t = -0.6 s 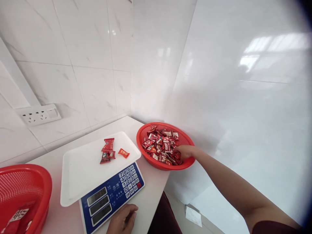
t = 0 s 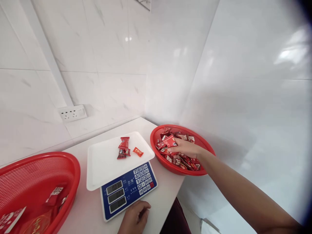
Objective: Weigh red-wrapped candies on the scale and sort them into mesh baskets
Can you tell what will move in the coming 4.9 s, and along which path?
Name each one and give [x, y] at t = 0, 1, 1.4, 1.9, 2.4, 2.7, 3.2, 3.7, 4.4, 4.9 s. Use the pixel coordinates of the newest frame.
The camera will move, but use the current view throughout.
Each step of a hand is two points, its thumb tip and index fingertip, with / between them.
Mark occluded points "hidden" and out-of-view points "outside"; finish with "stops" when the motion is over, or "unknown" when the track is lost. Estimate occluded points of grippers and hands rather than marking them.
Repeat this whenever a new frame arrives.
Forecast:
red and white candy with black character: [169, 141] [131, 141] stops
left hand: [147, 209]/[151, 210] [145, 211]/[151, 208] [147, 214]/[152, 210] [149, 218]/[153, 213] [148, 217]/[153, 214] [147, 217]/[153, 211] [148, 212]/[154, 212] [153, 208]/[156, 209] [153, 209]/[155, 212] [150, 209]/[154, 210]

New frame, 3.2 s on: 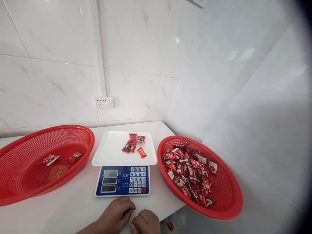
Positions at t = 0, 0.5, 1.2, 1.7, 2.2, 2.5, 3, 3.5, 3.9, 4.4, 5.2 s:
red candy packet with white label: hidden hidden hidden hidden [169, 160] [167, 154] [122, 196] [133, 211] [139, 218] [135, 222] [129, 221]
left hand: [130, 210]/[136, 213] [136, 209]/[139, 212] [135, 209]/[137, 214] [133, 208]/[137, 212] [132, 208]/[136, 212] [133, 204]/[137, 206] [123, 194]/[126, 193] [133, 208]/[132, 213] [139, 211]/[133, 221] [138, 213]/[130, 227] [129, 221]/outside
right hand: [133, 223]/[134, 228] [135, 229]/[137, 229] [133, 226]/[135, 227] [175, 169]/[167, 165] [177, 166]/[176, 168] [170, 152]/[169, 155] [123, 198]/[127, 192] [130, 215]/[135, 222] [135, 228]/[142, 233] [131, 226]/outside [124, 227]/outside

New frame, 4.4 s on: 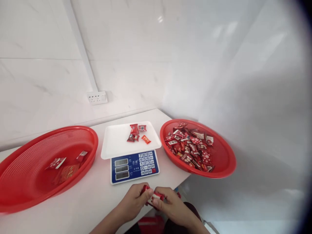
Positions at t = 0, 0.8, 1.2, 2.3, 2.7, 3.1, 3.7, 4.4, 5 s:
red candy packet with white label: [153, 196] [147, 197] [148, 193] [178, 149] [178, 149] [178, 149] [178, 149] [178, 149] hidden
dark red patterned candy packet: hidden hidden hidden hidden hidden [188, 144] [156, 172] [175, 166] hidden
left hand: [155, 188]/[150, 200] [148, 195]/[144, 209] [149, 191]/[149, 203] [146, 190]/[146, 202] [142, 190]/[142, 202] [138, 183]/[140, 196] [157, 178]/[158, 173] [155, 181]/[156, 169] [158, 195]/[160, 195]
right hand: [151, 198]/[159, 207] [145, 201]/[153, 208] [145, 197]/[150, 206] [188, 138]/[181, 132] [185, 151]/[181, 142] [188, 144]/[189, 148] [155, 166]/[154, 167] [173, 169]/[170, 158] unknown

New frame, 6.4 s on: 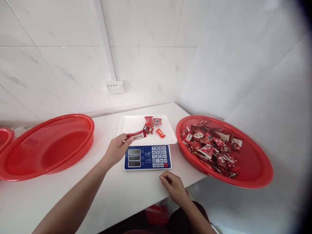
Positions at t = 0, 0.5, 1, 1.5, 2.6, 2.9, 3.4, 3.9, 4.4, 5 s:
dark red wrapped candy: [146, 129] [146, 129] [146, 129] [146, 129] [146, 129] [146, 129] [145, 131] hidden hidden [92, 141]
small red wrapped candy: [151, 130] [151, 130] [151, 130] [151, 130] [151, 130] [151, 130] [150, 130] hidden hidden [95, 126]
long red and white candy packet: [136, 136] [135, 126] [131, 126] [131, 126] [134, 126] [117, 130] [80, 140] stops
left hand: [133, 136]/[133, 141] [139, 127]/[138, 121] [148, 130]/[147, 128] [110, 129]/[106, 120] [130, 126]/[136, 126] [117, 123]/[116, 121] [148, 134]/[151, 127] [145, 126]/[144, 129] [119, 125]/[116, 118] [155, 124]/[154, 120]
right hand: [160, 176]/[162, 183] [160, 178]/[160, 184] [160, 179]/[159, 184] stops

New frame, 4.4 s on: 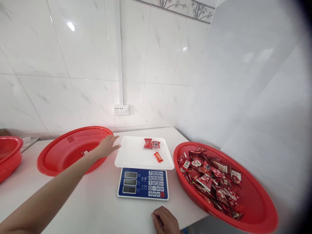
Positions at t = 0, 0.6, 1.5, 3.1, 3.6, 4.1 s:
red and white candy with black character: [156, 144] [154, 142] [106, 147] stops
red and gold snack packet: hidden hidden hidden hidden [211, 170] [190, 163]
left hand: [121, 144]/[119, 137] [154, 146]/[154, 142] [152, 156]/[159, 153] outside outside outside
right hand: [154, 214]/[153, 220] [155, 213]/[154, 219] [155, 215]/[154, 220] [200, 191]/[191, 178] [207, 164]/[209, 168] [193, 172]/[193, 167]

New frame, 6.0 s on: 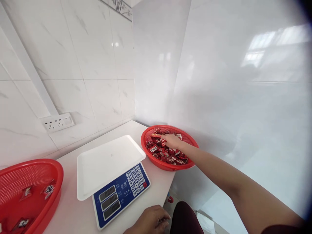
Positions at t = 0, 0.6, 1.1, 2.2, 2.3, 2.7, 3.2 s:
red candy with round white label: hidden hidden hidden [142, 152] [133, 162] [100, 167] [88, 173]
handful of red wrapped candies: hidden hidden hidden [154, 141] [146, 152] [123, 158] [119, 175]
left hand: [166, 226]/[172, 221] [166, 225]/[172, 221] [166, 226]/[172, 221] [142, 176]/[136, 163] [131, 167]/[125, 156] [105, 163]/[99, 154] [120, 175]/[121, 166]
right hand: [165, 143]/[159, 138] [158, 163]/[150, 156] unknown

